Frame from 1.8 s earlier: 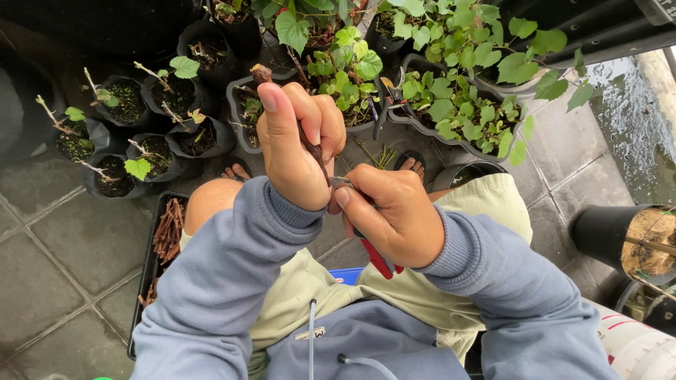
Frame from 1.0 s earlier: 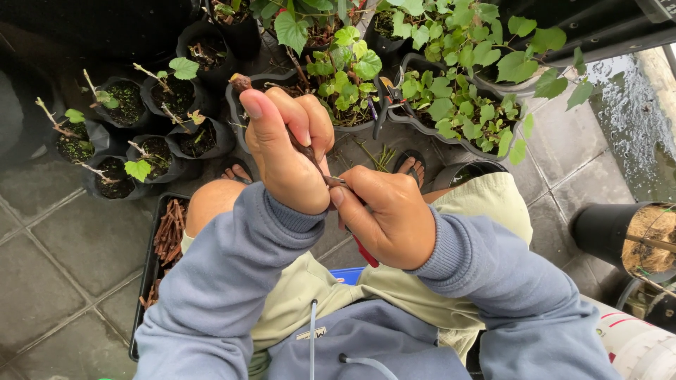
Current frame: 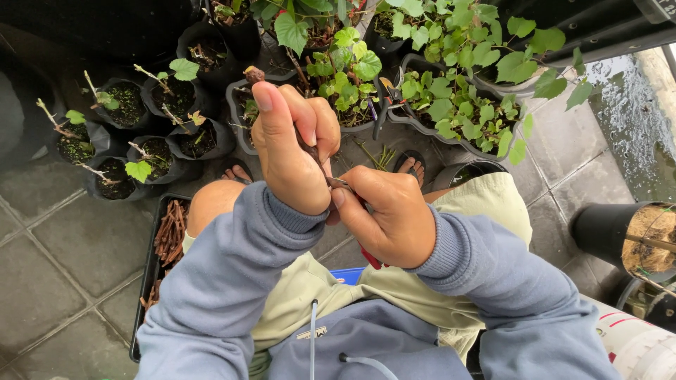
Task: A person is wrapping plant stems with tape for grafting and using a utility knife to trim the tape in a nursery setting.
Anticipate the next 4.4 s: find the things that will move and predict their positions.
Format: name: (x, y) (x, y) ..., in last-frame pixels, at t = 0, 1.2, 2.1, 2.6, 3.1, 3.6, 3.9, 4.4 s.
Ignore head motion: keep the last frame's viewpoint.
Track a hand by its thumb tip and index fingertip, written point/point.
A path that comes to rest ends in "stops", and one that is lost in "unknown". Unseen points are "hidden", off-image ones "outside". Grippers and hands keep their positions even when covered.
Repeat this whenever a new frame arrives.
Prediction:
red utility knife: (365, 245) (359, 243) (360, 245) (370, 213) (373, 173) (377, 172) (381, 163) (413, 159)
brown woody cutting: (304, 145) (301, 146) (307, 141) (297, 117) (320, 122) (326, 126) (337, 131) (334, 116)
left hand: (258, 93)/(307, 141) (253, 100)/(305, 144) (268, 85)/(313, 140) (261, 57)/(300, 111) (299, 65)/(326, 119) (306, 66)/(330, 120) (322, 69)/(345, 122) (352, 94)/(378, 162)
right hand: (336, 189)/(334, 206) (337, 190)/(338, 212) (332, 192)/(332, 209) (353, 170)/(352, 181) (333, 178)/(340, 162) (344, 169)/(342, 165) (352, 165)/(352, 168) (387, 106)/(382, 106)

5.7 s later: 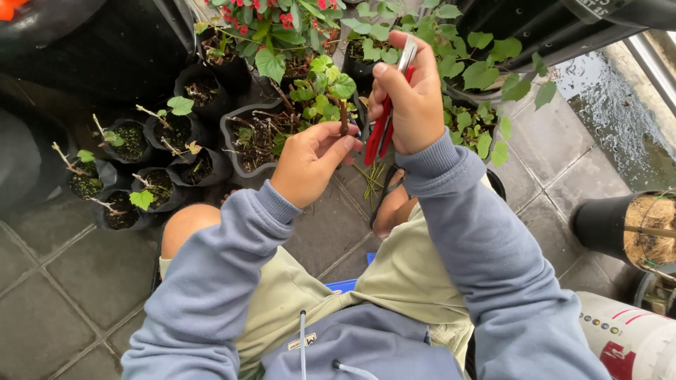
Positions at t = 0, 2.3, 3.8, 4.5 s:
red utility knife: (388, 109) (428, 69) (407, 74) (399, 29)
left hand: (351, 141)/(357, 132) (326, 158)/(325, 156) (379, 187)/(387, 183) (370, 100)/(371, 98)
right hand: (379, 68)/(388, 40) (402, 78)/(427, 75) (389, 97)/(401, 75) (368, 27)/(398, 42)

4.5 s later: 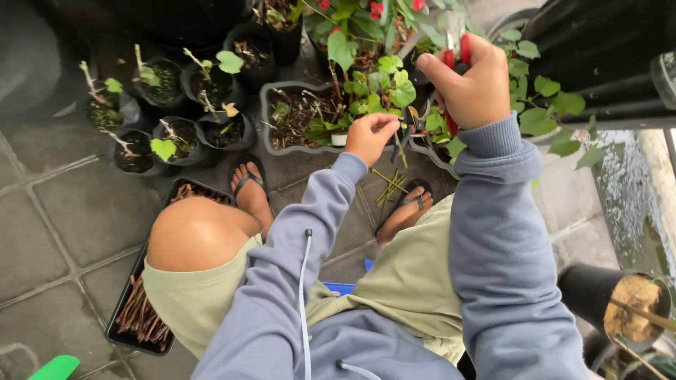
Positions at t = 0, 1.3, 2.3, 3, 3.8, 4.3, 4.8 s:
red utility knife: (453, 65) (433, 102) (417, 133) (391, 191) (393, 194) (389, 191) (388, 186)
thin green stem: (400, 148) (368, 78) (370, 97) (375, 114) (377, 118) (373, 124) (376, 117)
left hand: (397, 123)/(397, 120) (326, 68)/(327, 58) (354, 111)/(364, 104) (358, 121)/(369, 116) (361, 124)/(371, 122) (366, 127)/(376, 125) (357, 119)/(371, 121)
right hand: (421, 57)/(450, 78) (401, 89)/(410, 81) (422, 103)/(413, 89) (388, 135)/(380, 153) (387, 138)/(381, 156) (382, 137)/(380, 157) (389, 139)/(384, 153)

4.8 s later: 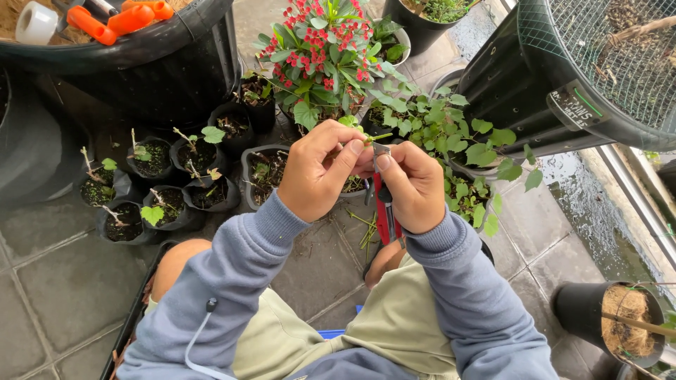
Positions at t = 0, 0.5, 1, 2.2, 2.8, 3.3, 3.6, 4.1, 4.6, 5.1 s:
red utility knife: (383, 198) (383, 199) (383, 198) (382, 195) (390, 192) (385, 201) (387, 204) (396, 205) (392, 179) (383, 159)
thin green stem: (372, 138) (374, 140) (374, 141) (374, 136) (368, 133) (372, 139) (372, 140) (362, 130) (365, 130) (359, 146)
left hand: (357, 139)/(368, 142) (360, 142)/(371, 144) (360, 142)/(370, 144) (358, 141)/(369, 137) (357, 138)/(367, 136) (362, 142)/(369, 141) (363, 141)/(369, 137) (355, 133)/(360, 130) (356, 135)/(359, 135) (358, 150)/(359, 152)
right hand: (383, 158)/(379, 171) (376, 154)/(371, 168) (378, 154)/(371, 166) (386, 153)/(378, 166) (398, 140)/(377, 156) (387, 144)/(366, 163) (385, 147)/(366, 167) (394, 149)/(375, 170) (390, 154)/(377, 154) (375, 148)/(369, 145)

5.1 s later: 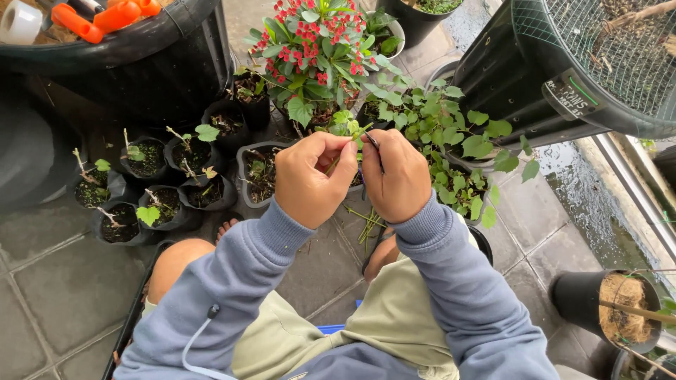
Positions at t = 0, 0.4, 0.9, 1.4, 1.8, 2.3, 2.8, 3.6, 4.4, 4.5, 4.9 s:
red utility knife: (377, 153) (375, 151) (380, 130) (394, 153) (380, 164) (377, 163) (378, 164) (376, 160) (359, 157) (357, 157) (363, 153)
thin green stem: (353, 140) (352, 140) (342, 150) (354, 149) hidden hidden hidden (328, 144) (303, 133) (298, 129) (282, 104)
left hand: (352, 144)/(353, 146) (351, 144)/(354, 146) (347, 143)/(353, 142) (352, 142)/(359, 145) (352, 148)/(357, 157) (357, 153)/(362, 165) (357, 154)/(362, 166) (354, 146)/(345, 131) (334, 138)/(317, 112) (326, 133)/(312, 108) (297, 114)/(305, 102)
right hand: (369, 142)/(363, 139) (366, 142)/(361, 136) (376, 128)/(369, 116) (386, 150)/(384, 144) (362, 148)/(374, 156) (364, 151)/(375, 157) (364, 153)/(373, 159) (361, 145)/(376, 159) (349, 157)/(353, 138) stops

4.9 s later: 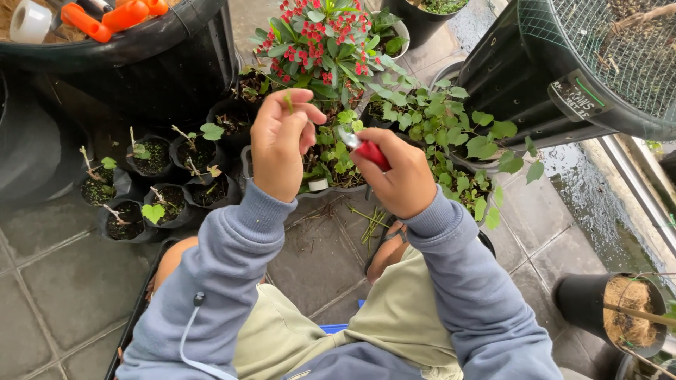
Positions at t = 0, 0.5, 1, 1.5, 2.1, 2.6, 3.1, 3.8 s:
red utility knife: (369, 152) (392, 150) (426, 143) (459, 128) (462, 134) (423, 139) (412, 136) (417, 135)
thin green stem: (288, 102) (338, 124) (366, 138) (390, 119) (392, 131) (359, 158) (352, 161) (358, 168)
left hand: (304, 113)/(311, 101) (344, 126)/(353, 112) (369, 147)/(376, 134) (357, 153)/(320, 165) (278, 279)/(271, 276) (283, 211)/(270, 205) (341, 150)/(347, 151) (299, 182)/(306, 178)
right hand: (357, 154)/(357, 138) (358, 155)/(368, 140) (401, 122)/(415, 121) (430, 103)/(452, 107) (431, 112)/(449, 121) (388, 129)/(407, 124) (376, 134)/(394, 127) (377, 137)/(398, 132)

